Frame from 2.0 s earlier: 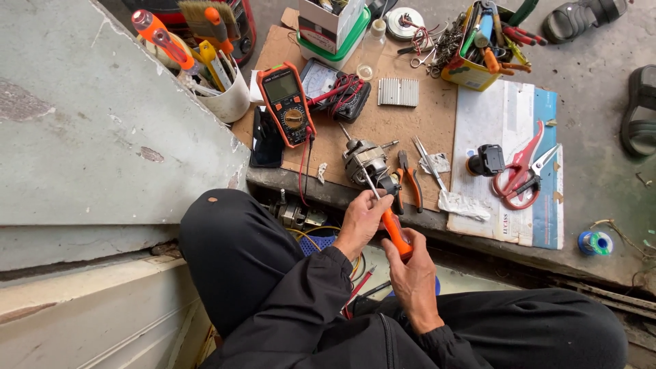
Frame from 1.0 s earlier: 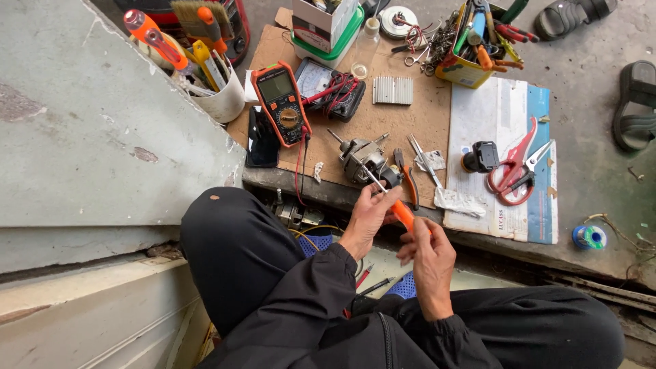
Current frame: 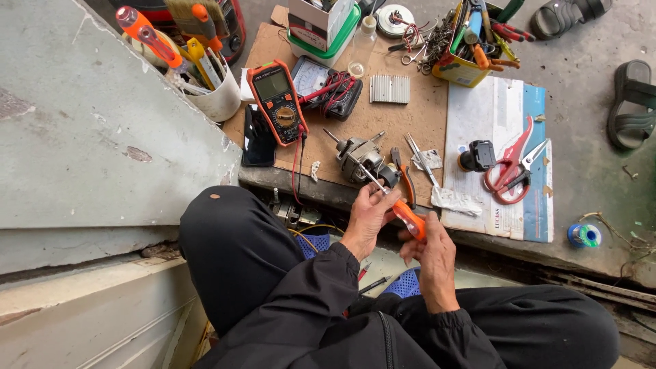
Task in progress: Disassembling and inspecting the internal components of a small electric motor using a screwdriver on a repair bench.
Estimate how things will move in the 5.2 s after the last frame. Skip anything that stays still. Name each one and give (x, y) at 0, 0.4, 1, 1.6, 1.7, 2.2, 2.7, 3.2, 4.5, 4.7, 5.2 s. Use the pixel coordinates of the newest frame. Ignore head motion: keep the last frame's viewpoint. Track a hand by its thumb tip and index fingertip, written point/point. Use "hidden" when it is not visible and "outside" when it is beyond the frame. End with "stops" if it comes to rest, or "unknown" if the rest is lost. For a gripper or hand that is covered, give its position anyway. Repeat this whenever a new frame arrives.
orange-handled screwdriver: (395, 202) (394, 203) (392, 201) (390, 199) (391, 200) (391, 199) (392, 194) (390, 194) (392, 195) (402, 194) (412, 191)
left hand: (394, 196)/(385, 182) (395, 198)/(386, 184) (395, 195)/(385, 183) (394, 192)/(385, 183) (394, 193)/(384, 181) (391, 193)/(383, 183) (348, 141)/(328, 153) (360, 143)/(338, 145) (363, 141)/(338, 146) (364, 143)/(338, 148) (360, 128)/(324, 128)
right hand: (436, 215)/(410, 218) (422, 221)/(415, 212) (421, 220)/(416, 216) (410, 229)/(422, 212) (419, 221)/(416, 216) (426, 216)/(411, 228) (408, 216)/(410, 197) (399, 200)/(398, 200) (393, 197)/(390, 209) (407, 197)/(404, 211) (414, 200)/(412, 200)

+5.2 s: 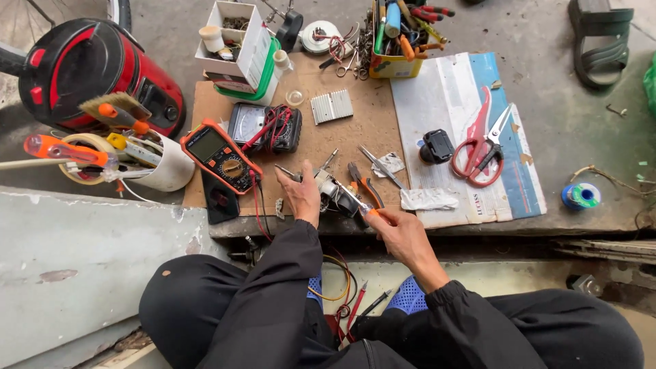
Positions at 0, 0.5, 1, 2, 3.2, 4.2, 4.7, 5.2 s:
orange-handled screwdriver: (367, 211) (365, 208) (363, 209) (359, 206) (374, 189) (369, 196) stops
left hand: (305, 160)/(276, 167) (308, 162)/(279, 166) (308, 163)/(279, 167) (308, 164)/(278, 169) (310, 167)/(277, 174) (305, 170)/(277, 174) (392, 199)/(383, 194) (376, 187)/(379, 197)
right hand: (368, 222)/(373, 218) (365, 217)/(367, 216) (363, 217)/(365, 217) (360, 216)/(363, 215) (419, 178)/(409, 190) (413, 190)/(400, 198) (397, 197)/(404, 194) (392, 199)/(398, 196)

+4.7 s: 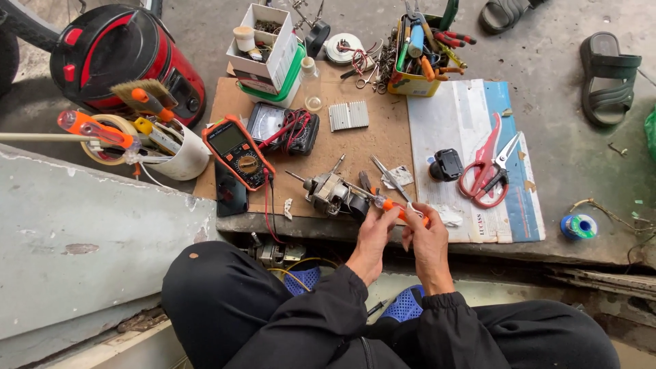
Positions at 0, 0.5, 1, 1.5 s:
left hand: (403, 208)/(393, 202) (388, 194)/(388, 204) (372, 212)/(319, 172) (367, 213)/(323, 171)

